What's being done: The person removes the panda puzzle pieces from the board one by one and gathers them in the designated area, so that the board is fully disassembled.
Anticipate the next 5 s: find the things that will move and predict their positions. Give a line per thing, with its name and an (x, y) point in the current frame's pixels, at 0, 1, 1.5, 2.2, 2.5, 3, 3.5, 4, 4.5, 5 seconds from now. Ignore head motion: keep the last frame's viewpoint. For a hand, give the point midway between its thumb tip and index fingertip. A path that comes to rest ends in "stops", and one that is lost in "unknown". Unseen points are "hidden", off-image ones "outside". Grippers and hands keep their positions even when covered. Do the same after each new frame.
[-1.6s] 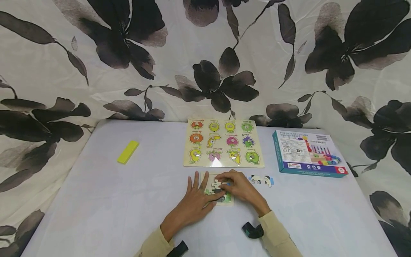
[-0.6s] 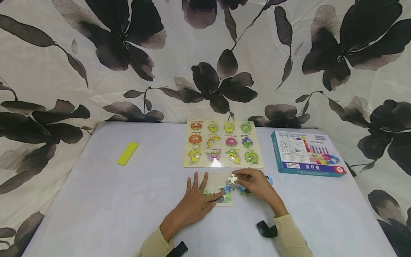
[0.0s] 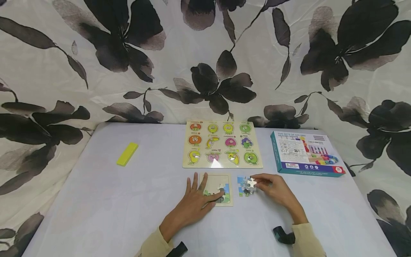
white panda puzzle piece: (252, 183) (256, 190) (256, 189) (256, 189) hidden hidden hidden hidden hidden hidden
right hand: (247, 181) (252, 186) (252, 186) (252, 186) (243, 183) (219, 182) (214, 181) (214, 182) stops

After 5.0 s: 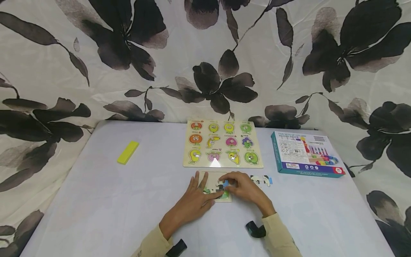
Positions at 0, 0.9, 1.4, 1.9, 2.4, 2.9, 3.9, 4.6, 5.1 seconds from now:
blue and white puzzle piece: (224, 184) (223, 184) (223, 184) (229, 180) (254, 181) (270, 188) (270, 191) stops
right hand: (216, 184) (217, 184) (217, 184) (224, 180) (249, 181) (263, 188) (263, 191) (262, 192) (259, 188)

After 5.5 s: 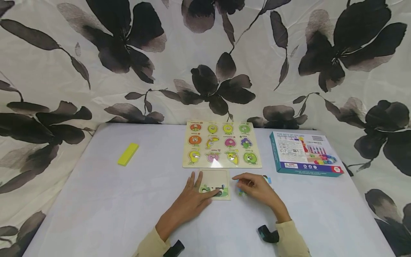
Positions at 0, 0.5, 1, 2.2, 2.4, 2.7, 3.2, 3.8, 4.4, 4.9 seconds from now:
right hand: (229, 182) (207, 181) (202, 184) (200, 187) (199, 187) (199, 186) (199, 185) (199, 185) (200, 184) (202, 182)

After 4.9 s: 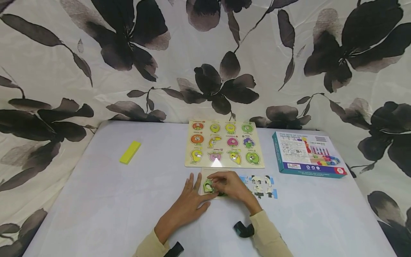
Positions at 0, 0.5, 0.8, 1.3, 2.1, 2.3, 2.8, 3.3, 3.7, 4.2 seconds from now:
green corner puzzle piece: (209, 186) (215, 186) (219, 186) (230, 187) (241, 193) (244, 195) (246, 200) (247, 204) (247, 203) hidden
right hand: (204, 181) (211, 181) (216, 181) (226, 183) (237, 188) (239, 190) (241, 195) (241, 198) (242, 199) unknown

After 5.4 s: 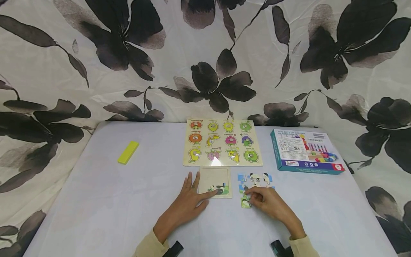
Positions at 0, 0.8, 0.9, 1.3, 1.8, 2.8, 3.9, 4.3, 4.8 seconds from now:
right hand: (240, 198) (241, 195) (239, 194) (227, 186) (214, 183) (210, 184) stops

